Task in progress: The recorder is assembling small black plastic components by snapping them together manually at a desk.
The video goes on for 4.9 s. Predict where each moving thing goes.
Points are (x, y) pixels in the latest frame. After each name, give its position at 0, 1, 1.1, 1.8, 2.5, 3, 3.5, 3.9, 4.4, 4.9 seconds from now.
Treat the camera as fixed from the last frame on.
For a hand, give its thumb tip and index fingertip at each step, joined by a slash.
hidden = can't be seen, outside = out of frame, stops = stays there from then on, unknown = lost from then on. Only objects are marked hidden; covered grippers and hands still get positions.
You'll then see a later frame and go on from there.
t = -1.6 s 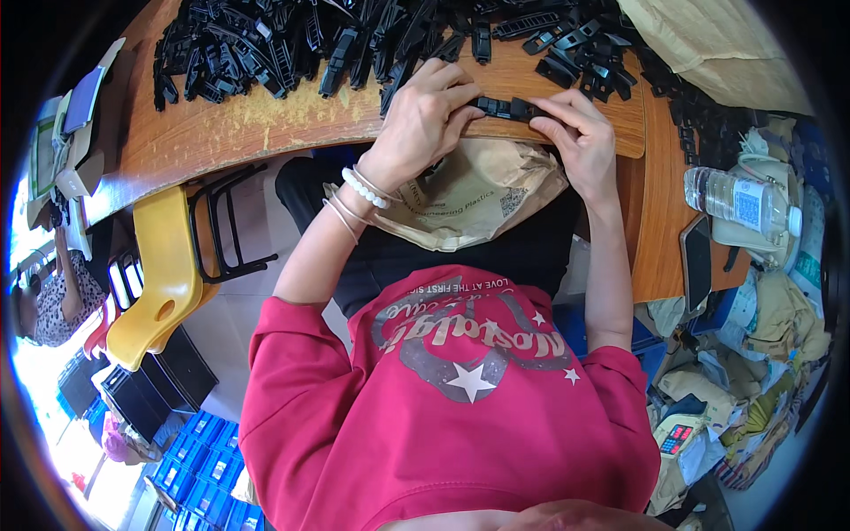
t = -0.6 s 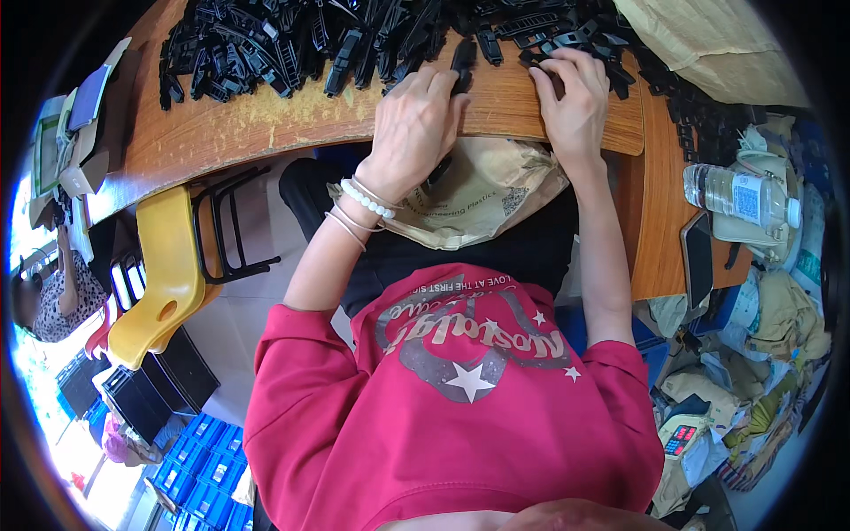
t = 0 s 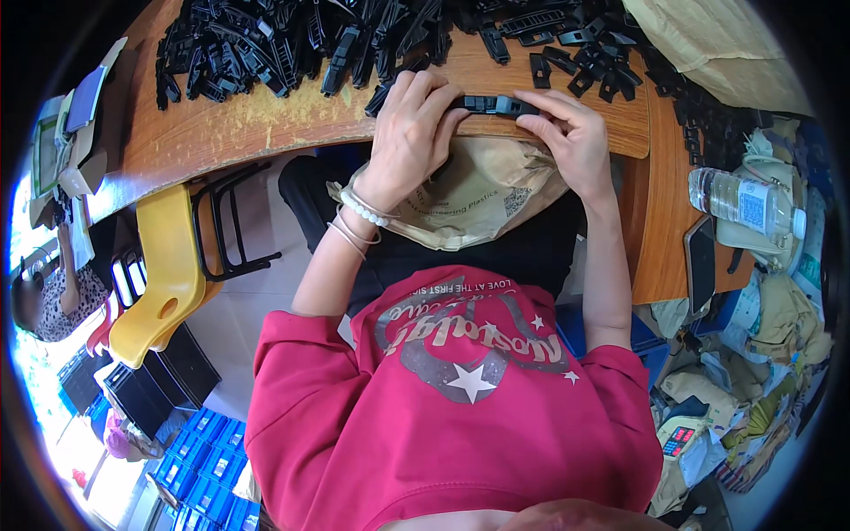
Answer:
long black plastic buckle strip: (478, 105) (471, 142) (462, 180) hidden hidden hidden hidden hidden hidden hidden
small black plastic clip: (513, 106) (499, 143) hidden hidden hidden hidden hidden hidden hidden hidden
long black plastic buckle strip: hidden (411, 72) (401, 84) (448, 100) (458, 114) hidden hidden hidden hidden hidden
small black plastic clip: hidden hidden hidden (538, 90) (480, 113) hidden hidden hidden hidden hidden
long black plastic buckle strip: hidden hidden hidden (461, 60) (461, 60) (474, 90) (458, 90) (464, 108) (461, 113) hidden
small black plastic clip: hidden hidden hidden hidden hidden hidden (549, 77) (505, 101) (482, 113) hidden
long black plastic buckle strip: hidden hidden hidden hidden (458, 40) (458, 40) (458, 40) (458, 40) (458, 40) (471, 78)
left hand: (458, 110)/(458, 92) (458, 131)/(445, 106) (416, 105)/(403, 83) (440, 126)/(437, 113) (441, 122)/(448, 114) (462, 110)/(466, 95) (473, 123)/(466, 102) (445, 117)/(441, 98) (455, 121)/(456, 102) (465, 107)/(483, 89)
right hand: (525, 115)/(518, 89) (513, 118)/(511, 103) (528, 90)/(534, 80) (535, 105)/(544, 87) (491, 130)/(483, 102) (573, 83)/(588, 82) (544, 89)/(550, 80) (520, 113)/(524, 93) (497, 125)/(492, 103) (562, 76)/(574, 60)

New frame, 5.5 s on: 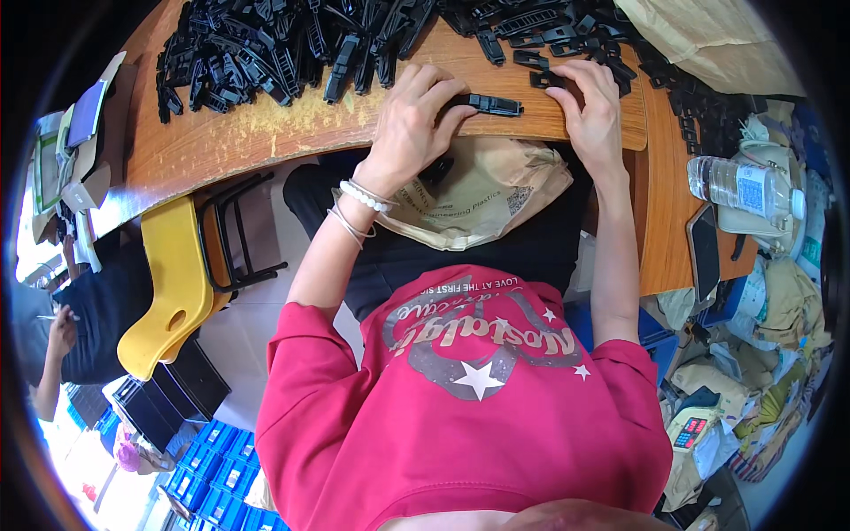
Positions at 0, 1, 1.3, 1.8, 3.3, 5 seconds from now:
long black plastic buckle strip: (486, 104) (488, 105) (485, 106) (475, 124) hidden hidden
small black plastic clip: (546, 80) (552, 81) (522, 103) hidden hidden hidden
left hand: (467, 109)/(465, 89) (467, 111)/(468, 90) (465, 112)/(467, 92) (482, 125)/(475, 103) (474, 105)/(474, 87) (460, 97)/(479, 76)
right hand: (550, 88)/(558, 66) (540, 92)/(548, 71) (523, 120)/(525, 97) (511, 124)/(509, 110) (514, 114)/(518, 93) (543, 95)/(546, 76)

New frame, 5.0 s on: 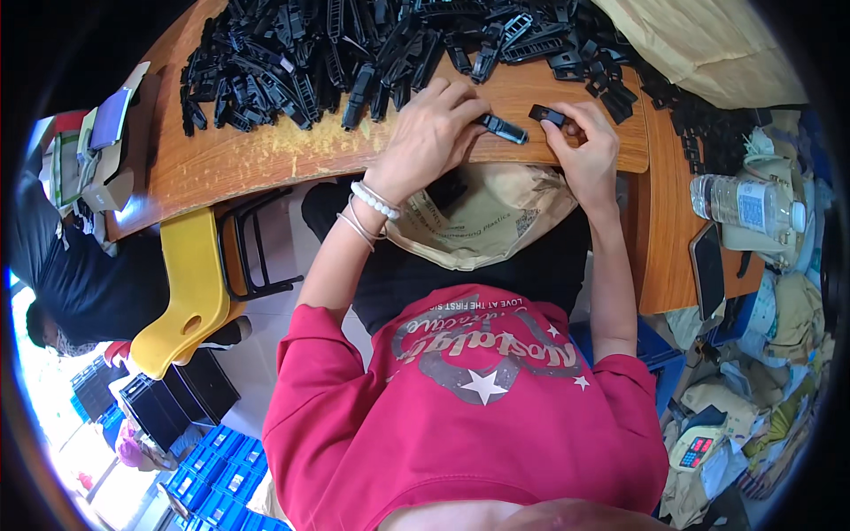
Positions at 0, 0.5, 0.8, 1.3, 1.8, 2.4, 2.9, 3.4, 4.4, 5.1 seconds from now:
long black plastic buckle strip: (499, 127) (501, 129) (500, 159) hidden hidden hidden hidden hidden hidden hidden
small black plastic clip: (547, 115) (530, 131) (518, 163) hidden hidden hidden hidden hidden hidden hidden
long black plastic buckle strip: (487, 56) (487, 56) (487, 56) (502, 112) (525, 128) (504, 186) hidden hidden hidden hidden
small black plastic clip: hidden hidden hidden (545, 100) (555, 139) hidden hidden hidden hidden hidden
long black plastic buckle strip: hidden hidden hidden hidden hidden hidden (524, 88) (529, 127) hidden hidden
small black plastic clip: hidden hidden hidden hidden hidden hidden (595, 106) (560, 133) hidden hidden
long black plastic buckle strip: hidden hidden hidden hidden hidden hidden hidden hidden (517, 97) (541, 140)
left hand: (470, 127)/(488, 107) (485, 135)/(490, 117) (497, 131)/(489, 112) (495, 119)/(496, 94) (507, 129)/(507, 113) (522, 106)/(518, 84) (518, 82)/(507, 75) (508, 128)/(509, 108) (503, 112)/(499, 100) (528, 129)/(544, 110)
right hand: (549, 124)/(552, 105) (531, 141)/(529, 119) (531, 134)/(526, 120) (543, 109)/(548, 96) (558, 151)/(564, 130) (569, 137)/(569, 126) (587, 114)/(593, 104) (564, 145)/(567, 123) (583, 117)/(586, 109) (580, 144)/(586, 125)

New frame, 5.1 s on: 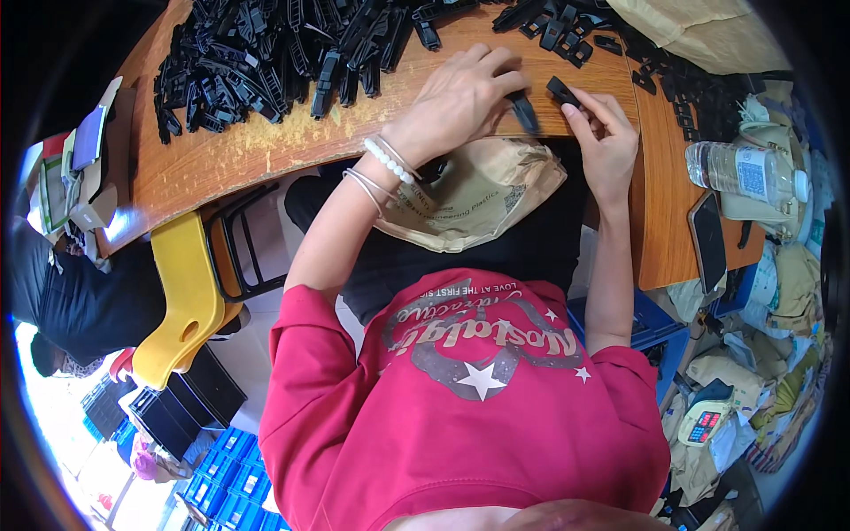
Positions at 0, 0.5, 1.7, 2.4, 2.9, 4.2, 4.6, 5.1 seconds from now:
small black plastic clip: (562, 93) (548, 107) hidden hidden hidden hidden hidden hidden
long black plastic buckle strip: hidden hidden hidden (492, 98) (485, 143) hidden hidden hidden
small black plastic clip: hidden hidden (589, 65) (528, 100) hidden hidden hidden hidden
long black plastic buckle strip: hidden hidden hidden hidden hidden (488, 86) (490, 186) hidden
small black plastic clip: hidden hidden hidden hidden hidden hidden (562, 36) (572, 56)
left hand: (507, 98)/(523, 77) (502, 101)/(504, 82) (484, 47)/(489, 23) (474, 107)/(474, 86) (483, 64)/(477, 39) (481, 95)/(480, 74) (485, 34)/(473, 17) (506, 94)/(514, 86)
right hand: (565, 111)/(570, 91) (555, 126)/(557, 102) (572, 62)/(589, 54) (533, 113)/(534, 89) (542, 74)/(547, 68) (522, 94)/(518, 76) (542, 39)/(552, 33) (557, 54)/(572, 40)

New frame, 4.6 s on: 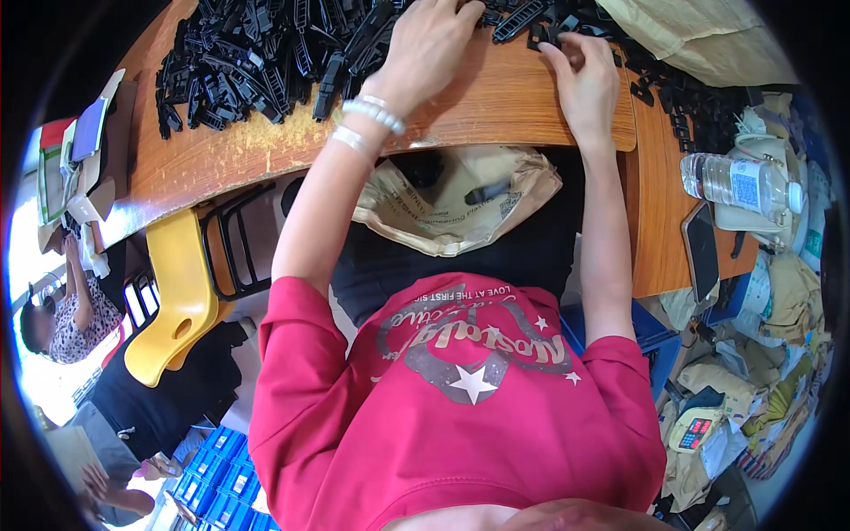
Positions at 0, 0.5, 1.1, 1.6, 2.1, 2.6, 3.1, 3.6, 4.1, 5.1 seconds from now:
long black plastic buckle strip: hidden (513, 120) (501, 102) (495, 98) (486, 108) hidden hidden hidden hidden hidden
small black plastic clip: (563, 46) (572, 67) (574, 94) (528, 99) (505, 108) hidden hidden hidden hidden hidden
long black plastic buckle strip: hidden (428, 34) (428, 34) (428, 34) (428, 34) (487, 86) (477, 92) (480, 99) hidden hidden
small black plastic clip: (535, 37) (535, 37) (535, 37) (535, 37) (535, 37) (541, 46) (512, 92) (499, 100) hidden hidden
long black plastic buckle strip: hidden hidden hidden hidden hidden hidden (516, 25) (516, 25) (512, 20) (463, 111)
left hand: (487, 43)/(476, 25) (506, 103)/(513, 95) (483, 109)/(482, 86) (482, 107)/(485, 89) (484, 111)/(486, 93) (468, 84)/(476, 63) (468, 97)/(466, 79) (481, 110)/(479, 86) (513, 50)/(507, 24) (454, 114)/(449, 94)
right hand: (543, 49)/(553, 43) (557, 64)/(572, 51) (560, 103)/(571, 88) (538, 108)/(533, 90) (516, 113)/(514, 104) (535, 49)/(547, 39) (517, 103)/(518, 81) (513, 108)/(510, 89) (536, 14)/outside (495, 69)/(490, 48)

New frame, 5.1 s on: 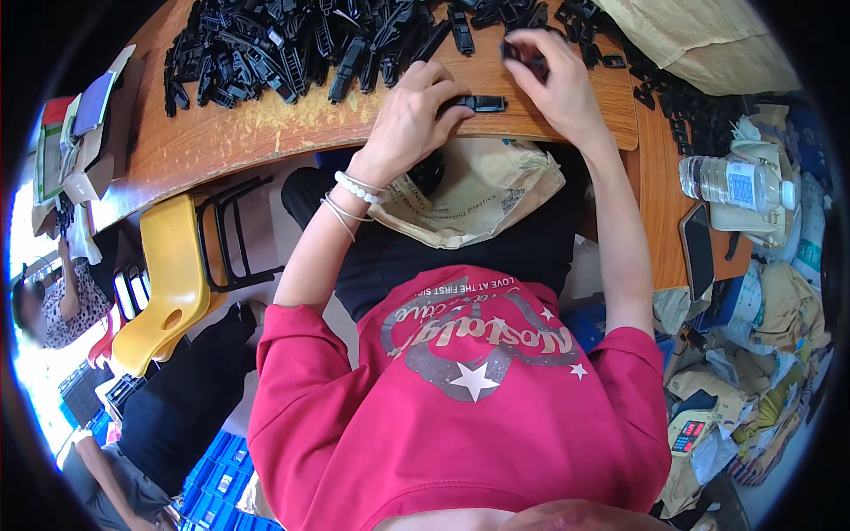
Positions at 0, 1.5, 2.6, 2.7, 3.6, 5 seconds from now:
long black plastic buckle strip: hidden (454, 97) (442, 206) (442, 206) hidden hidden
long black plastic buckle strip: hidden hidden (430, 35) (431, 34) (521, 67) (482, 184)
small black plastic clip: hidden hidden (542, 72) (542, 72) (563, 95) hidden
left hand: (466, 106)/(462, 86) (434, 87)/(451, 64) (446, 71)/(433, 51) (446, 69)/(434, 51) (496, 99)/(530, 70) (476, 59)/(482, 38)
right hand: (508, 65)/(505, 45) (510, 89)/(499, 71) (556, 78)/(545, 56) (555, 79)/(544, 57) (562, 106)/(575, 90) (569, 82)/(570, 60)

